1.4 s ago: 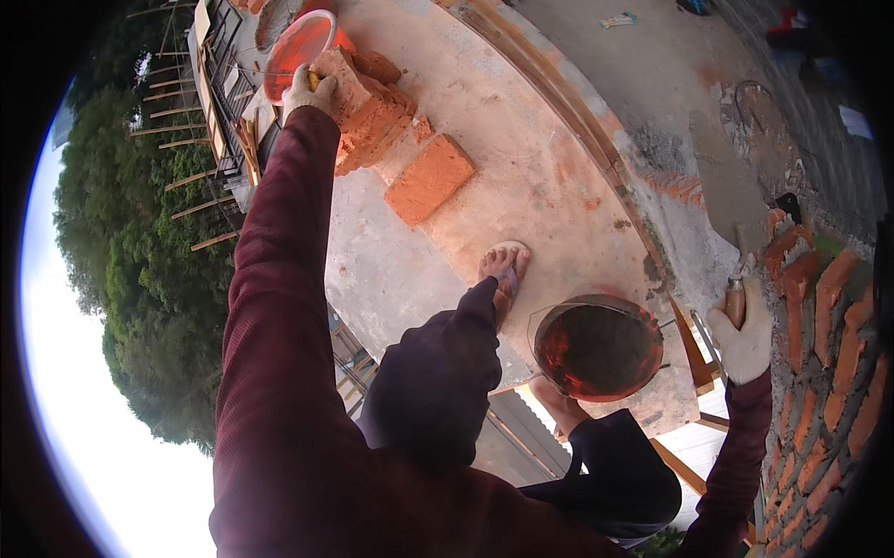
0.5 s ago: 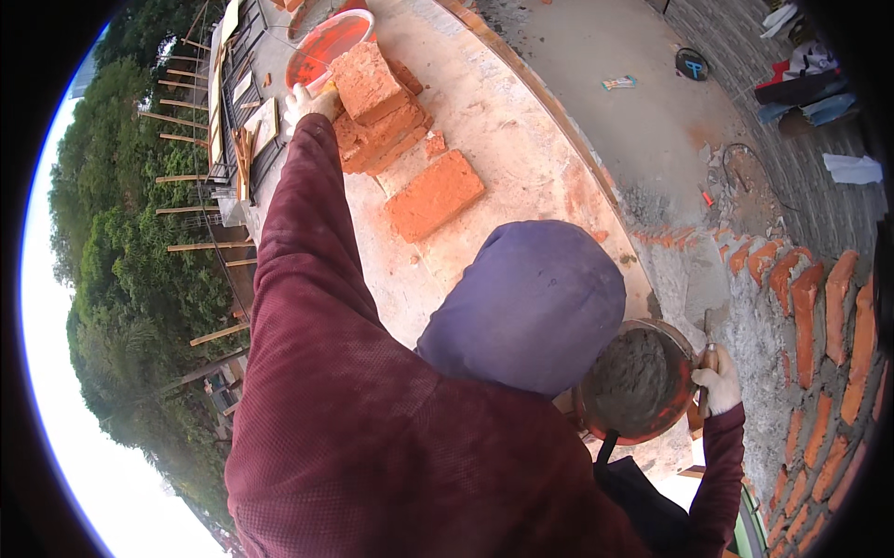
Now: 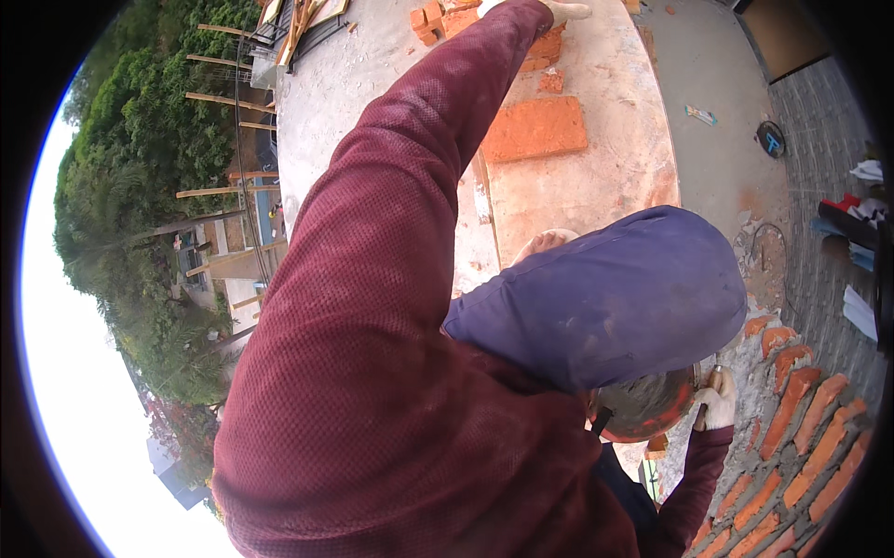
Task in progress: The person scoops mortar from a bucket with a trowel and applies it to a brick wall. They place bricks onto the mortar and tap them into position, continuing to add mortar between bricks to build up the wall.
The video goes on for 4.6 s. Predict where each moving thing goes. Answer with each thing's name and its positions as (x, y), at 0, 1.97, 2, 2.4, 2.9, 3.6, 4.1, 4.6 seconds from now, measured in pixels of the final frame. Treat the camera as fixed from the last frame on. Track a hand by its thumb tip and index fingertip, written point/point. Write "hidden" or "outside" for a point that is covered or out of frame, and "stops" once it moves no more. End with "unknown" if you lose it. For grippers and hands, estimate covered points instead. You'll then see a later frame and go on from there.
steel trowel with wooden handle: (717, 374) (752, 278) (753, 277) (762, 269) (783, 242) (684, 203) (673, 173) (620, 152)
chipped red brick: hidden outside outside outside outside (478, 20) (547, 134) (507, 124)
left hand: (579, 24)/outside outside/(450, 4) outside/(454, 6) outside outside (398, 10)/outside (499, 109)/(519, 106) (451, 105)/(470, 105)
right hand: (703, 394)/(710, 378) (728, 348)/(738, 330) (727, 349)/(738, 330) (733, 343)/(744, 324) (732, 309)/(750, 290) (677, 272)/(680, 259) (675, 245)/(681, 209) (625, 217)/(624, 203)

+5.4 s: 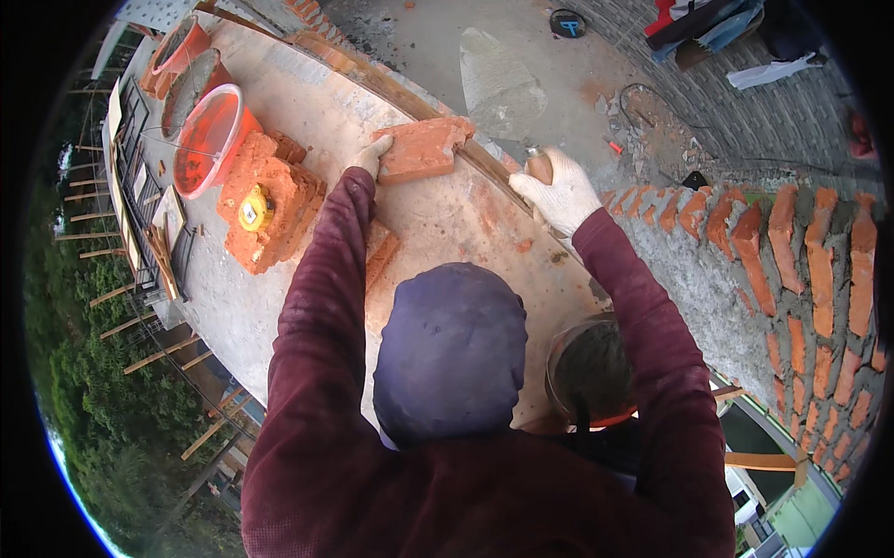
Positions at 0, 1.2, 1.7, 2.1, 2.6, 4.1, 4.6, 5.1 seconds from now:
steel trowel with wooden handle: (508, 103) (520, 24) (547, 7) (465, 47) (432, 77) (609, 121) (587, 114) (463, 93)
left hand: (391, 133)/(394, 134) (403, 133)/(379, 150) (404, 133)/(378, 147) (407, 127)/(381, 143) (401, 142)/(380, 153) (439, 149)/(421, 100) (416, 168)/(419, 141) (413, 171)/(412, 137)
right hand: (515, 181)/(530, 166) (477, 50)/(485, 47) (474, 35)/(479, 44) (473, 96)/(487, 90) (482, 137)/(491, 123) (585, 166)/(604, 133) (589, 204)/(601, 171) (501, 161)/(517, 135)

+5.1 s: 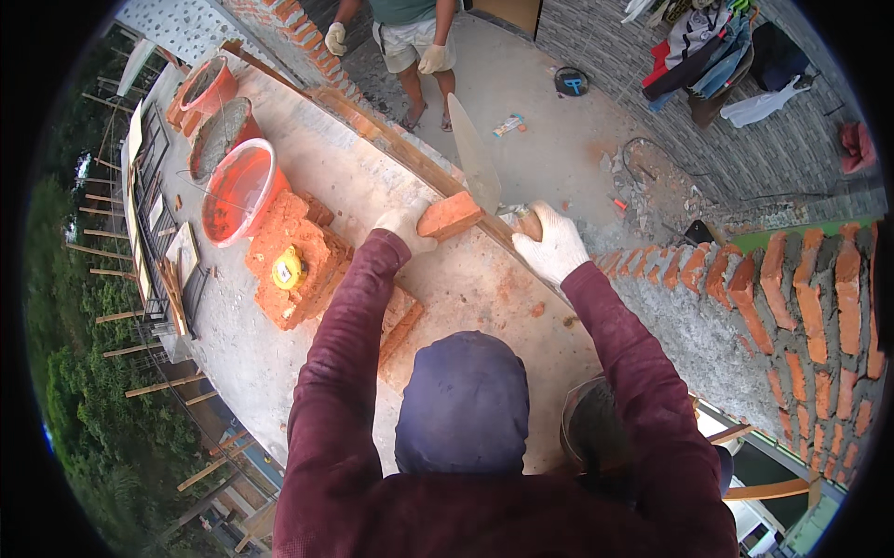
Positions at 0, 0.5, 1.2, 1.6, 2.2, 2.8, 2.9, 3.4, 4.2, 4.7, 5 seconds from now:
steel trowel with wooden handle: (479, 170) (509, 115) (491, 211) (685, 91) (486, 202) (457, 193) (458, 197) (482, 197) (472, 198) (505, 146) (478, 210)
left hand: (431, 242)/(429, 209) (432, 241)/(426, 214) (436, 239)/(432, 209) (429, 241)/(428, 212) (428, 237)/(430, 207) (433, 255)/(413, 196) (435, 255)/(413, 197) (437, 253)/(416, 196) (432, 251)/(415, 191) (429, 265)/(415, 198) (432, 257)/(419, 200)
right hand: (514, 235)/(528, 209) (507, 189)/(524, 176) (528, 243)/(533, 223) (539, 142)/(549, 139) (517, 268)/(523, 260) (502, 250)/(509, 235) (504, 245)/(507, 228) (521, 240)/(527, 220) (516, 256)/(510, 242) (515, 216)/(517, 210) (524, 277)/(526, 270)

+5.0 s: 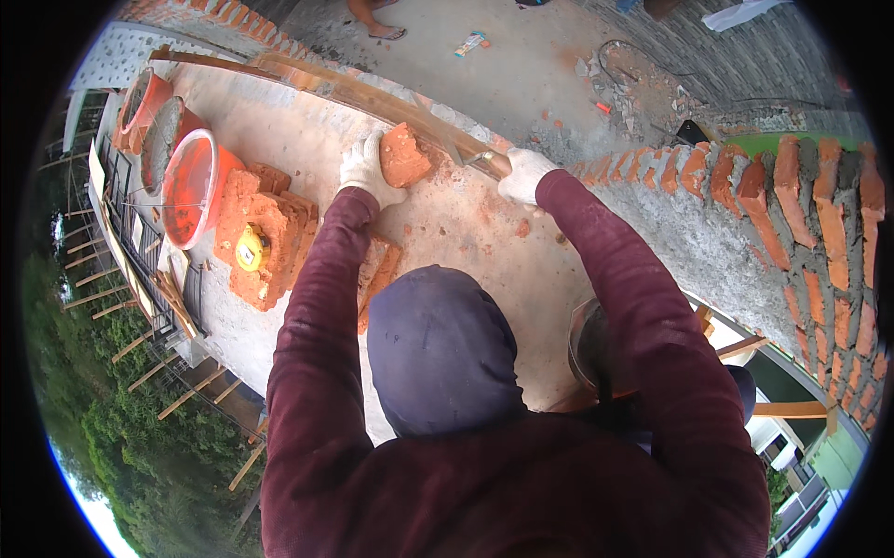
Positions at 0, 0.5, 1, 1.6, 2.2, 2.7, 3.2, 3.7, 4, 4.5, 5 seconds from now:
steel trowel with wooden handle: (441, 134) (579, 101) (778, 461) (637, 557) outside outside outside (717, 552) hidden hidden hidden
chipped red brick: (402, 155) (353, 150) (337, 537) hidden hidden hidden hidden hidden hidden hidden hidden
left hand: (402, 192)/(377, 137) (252, 168)/(335, 103) outside/(324, 480) unknown
right hand: (504, 197)/(506, 189) (662, 201)/(658, 166) (756, 518)/(755, 508) outside outside outside outside outside unknown

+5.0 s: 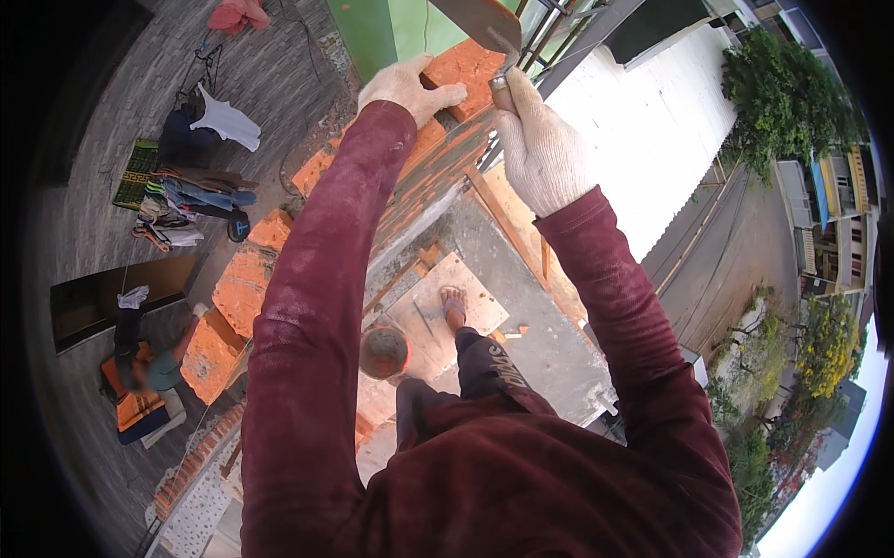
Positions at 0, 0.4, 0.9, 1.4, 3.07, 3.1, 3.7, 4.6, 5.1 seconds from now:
steel trowel with wooden handle: (486, 24) (459, 37) (527, 27) (460, 49) (543, 74) (563, 90) (447, 160) (480, 26) (312, 98)
left hand: (462, 91)/(429, 62) (450, 97)/(414, 61) (464, 94)/(428, 56) (457, 95)/(421, 61) (450, 80)/(434, 48) (442, 79)/(432, 47) (442, 93)/(456, 74) (523, 135)/(485, 90) (521, 173)/(483, 132)
right hand: (502, 112)/(512, 75) (467, 121)/(483, 93) (528, 99)/(536, 66) (472, 131)/(485, 103) (556, 172)/(547, 157) (565, 197)/(551, 182) (456, 200)/(416, 214) (537, 23)/(538, 20) (380, 44)/(360, 46)

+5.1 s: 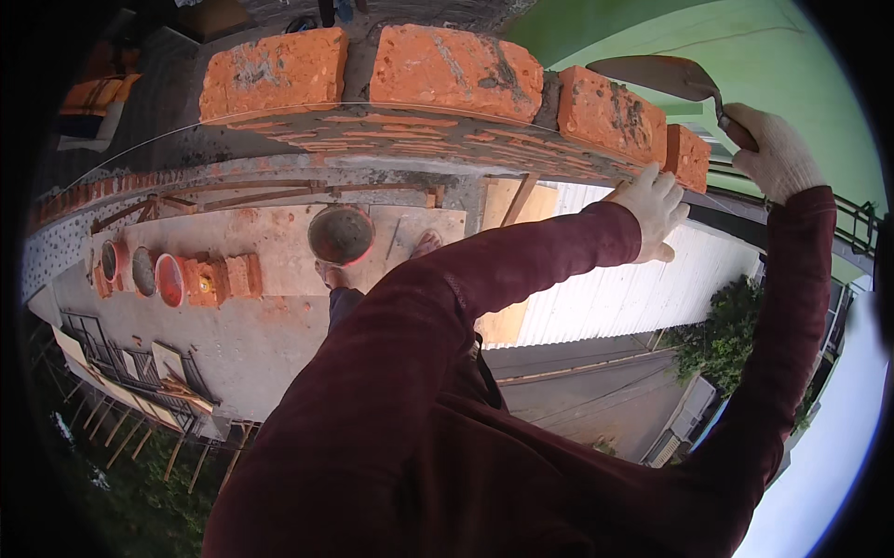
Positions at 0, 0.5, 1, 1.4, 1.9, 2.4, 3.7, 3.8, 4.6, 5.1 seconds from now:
steel trowel with wooden handle: (670, 80) (381, 235) (359, 215) (366, 207) (373, 239) (366, 217) (263, 286) (239, 292) (273, 317) (342, 253)
orange mortar bucket: (341, 234) (341, 234) (362, 227) (361, 225) (361, 226) (365, 224) (236, 286) (231, 298) (243, 272) (291, 239)
left hand: (669, 251)/(673, 206) (329, 275)/(329, 279) (323, 234)/(329, 236) (330, 224)/(340, 225) (331, 224)/(332, 223) (320, 226)/(328, 228) (182, 295)/(207, 297) (174, 305)/(197, 303) (154, 286)/(168, 276) (190, 268)/(218, 249)
right hand: (744, 144)/(730, 121) (413, 256)/(414, 243) (377, 227)/(379, 222) (388, 223)/(386, 214) (388, 251)/(392, 246) (385, 238)/(383, 229) (306, 299)/(303, 276) (280, 315)/(294, 293) (333, 336)/(355, 326) (453, 275)/(436, 281)

